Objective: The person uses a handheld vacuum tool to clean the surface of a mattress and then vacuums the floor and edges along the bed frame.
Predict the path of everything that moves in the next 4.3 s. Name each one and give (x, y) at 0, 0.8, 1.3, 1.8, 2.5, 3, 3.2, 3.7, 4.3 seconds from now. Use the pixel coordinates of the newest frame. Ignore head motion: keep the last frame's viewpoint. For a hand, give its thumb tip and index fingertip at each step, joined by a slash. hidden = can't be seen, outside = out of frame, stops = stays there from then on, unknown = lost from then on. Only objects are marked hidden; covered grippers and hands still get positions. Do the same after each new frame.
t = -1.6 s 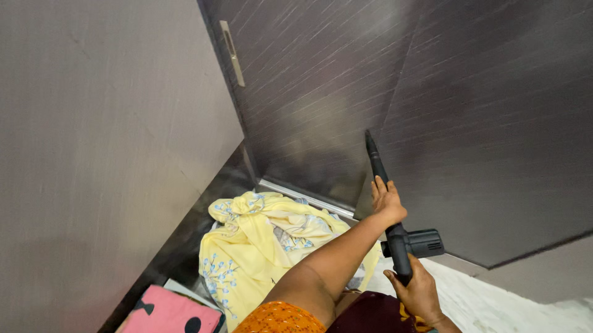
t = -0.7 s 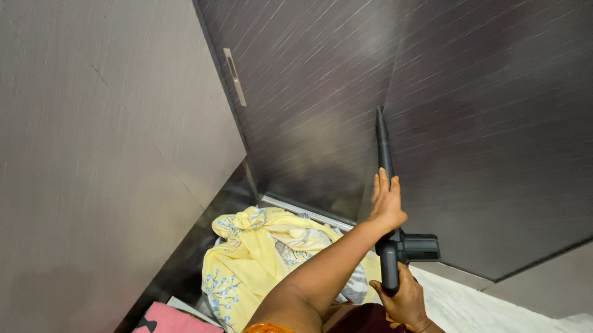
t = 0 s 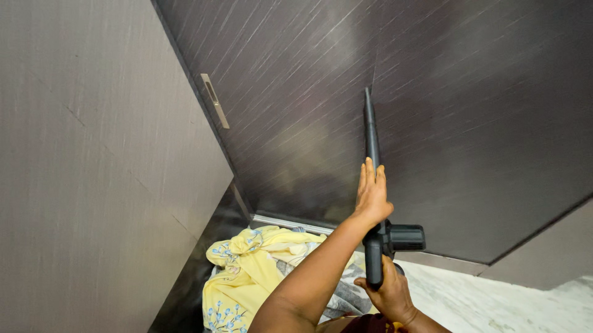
black handheld vacuum cleaner: (375, 229) (369, 220) (359, 215) (348, 211) (345, 204) (350, 181) (357, 168) (381, 125) (404, 64)
left hand: (384, 204)/(379, 165) (377, 194)/(375, 152) (369, 183)/(373, 140) (358, 177)/(364, 134) (356, 171)/(366, 126) (359, 146)/(370, 98) (367, 136)/(378, 88) (386, 94)/(400, 48) (410, 33)/outside
right hand: (355, 281)/(378, 251) (339, 274)/(364, 244) (324, 269)/(352, 240) (309, 264)/(335, 239) (305, 255)/(333, 230) (311, 231)/(335, 206) (321, 215)/(340, 192) (352, 167)/(368, 145) (377, 109)/(394, 82)

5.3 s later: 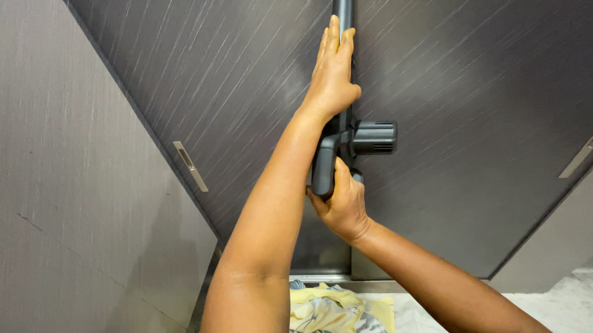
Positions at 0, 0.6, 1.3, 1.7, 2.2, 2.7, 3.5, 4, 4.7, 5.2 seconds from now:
black handheld vacuum cleaner: (339, 128) (347, 119) (399, 265) (318, 285) outside outside outside outside outside outside
left hand: (349, 88)/(351, 27) (356, 69)/(359, 14) (398, 184)/(382, 142) (309, 249)/(276, 221) (234, 319)/(202, 312) outside outside outside outside outside
right hand: (308, 189)/(330, 154) (316, 185)/(343, 152) (378, 322)/(391, 303) outside/(339, 321) outside outside outside outside outside outside

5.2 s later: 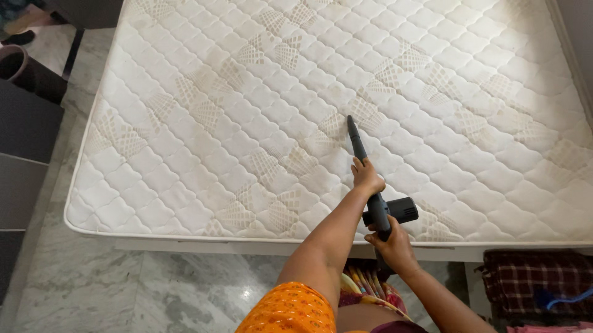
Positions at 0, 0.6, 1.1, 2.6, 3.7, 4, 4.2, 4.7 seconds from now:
black handheld vacuum cleaner: (375, 202) (372, 178) (364, 160) (376, 130) (436, 163) (458, 184) (473, 194) (511, 223)
left hand: (380, 182)/(362, 156) (370, 160)/(355, 141) (363, 144)/(348, 124) (373, 114)/(360, 98) (440, 149)/(431, 126) (461, 168)/(455, 146) (477, 178)/(473, 156) (517, 208)/(518, 184)
right hand: (367, 237)/(377, 221) (368, 209)/(378, 191) (359, 187)/(369, 169) (374, 152)/(384, 135) (425, 182)/(441, 173) (449, 202)/(463, 194) (460, 212)/(475, 205) (495, 237)/(514, 233)

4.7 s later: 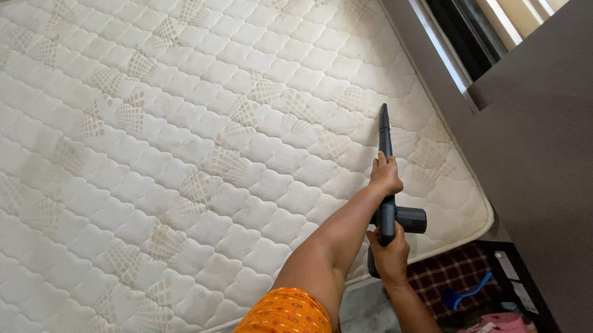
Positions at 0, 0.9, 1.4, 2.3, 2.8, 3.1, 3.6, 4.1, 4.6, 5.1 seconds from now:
black handheld vacuum cleaner: (387, 203) (401, 220) (342, 209) (278, 200) (236, 199) (217, 206) (190, 221) (173, 239) (149, 270) (135, 283)
left hand: (395, 180)/(390, 156) (409, 195)/(405, 171) (345, 182)/(336, 160) (276, 176)/(261, 159) (235, 176)/(216, 163) (218, 182)/(198, 169) (193, 192)/(174, 181) (175, 210)/(155, 198) (152, 236)/(134, 222) (141, 247)/(120, 234)
right hand: (368, 232)/(383, 220) (379, 252)/(394, 242) (328, 245)/(339, 230) (272, 238)/(278, 220) (234, 237)/(239, 217) (212, 246)/(216, 225) (183, 264)/(188, 242) (163, 290)/(167, 263) (135, 326)/(141, 296) outside/(123, 316)

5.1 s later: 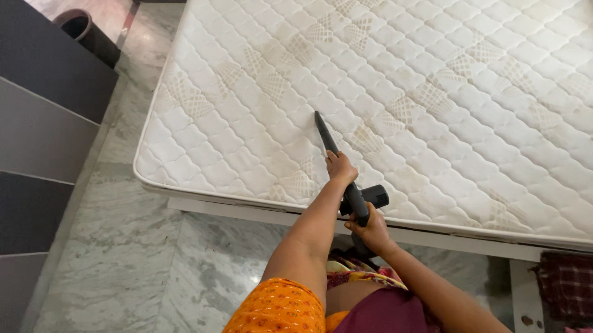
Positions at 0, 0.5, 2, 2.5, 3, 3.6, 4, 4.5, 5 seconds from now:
black handheld vacuum cleaner: (352, 191) (325, 185) (277, 205) (256, 227) (221, 240) (192, 249) (183, 257) (171, 283) (149, 302)
left hand: (351, 169)/(337, 151) (324, 162)/(310, 147) (281, 183)/(269, 162) (263, 203)/(251, 182) (232, 215)/(223, 192) (209, 224)/(205, 199) (205, 228)/(199, 203) (193, 253)/(187, 226) (171, 264)/(163, 240)
right hand: (346, 224)/(355, 208) (319, 216)/(327, 199) (262, 237)/(272, 221) (239, 259)/(251, 244) (197, 277)/(212, 256) (159, 284)/(178, 265) (149, 293)/(164, 276) (136, 322)/(153, 305) outside/(130, 325)

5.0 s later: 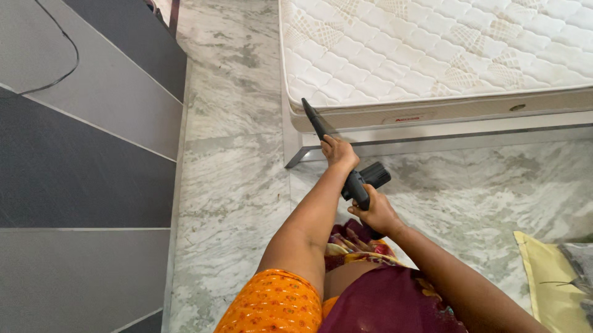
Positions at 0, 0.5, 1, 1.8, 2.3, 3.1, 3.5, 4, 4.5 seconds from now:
black handheld vacuum cleaner: (352, 179) (346, 184) (352, 186) (386, 197) (409, 207) (423, 208) (412, 208) (379, 204) (361, 229)
left hand: (350, 154)/(332, 138) (342, 159)/(325, 143) (348, 159)/(333, 145) (386, 171)/(373, 152) (409, 181)/(399, 161) (428, 186)/(417, 162) (413, 184)/(402, 162) (364, 159)/(348, 160) (353, 198)/(339, 183)
right hand: (349, 210)/(357, 189) (341, 215)/(349, 194) (344, 212)/(354, 194) (377, 223)/(392, 204) (399, 230)/(413, 215) (412, 229)/(426, 216) (400, 232)/(412, 219) (371, 231)/(382, 215) (358, 256)/(367, 234)

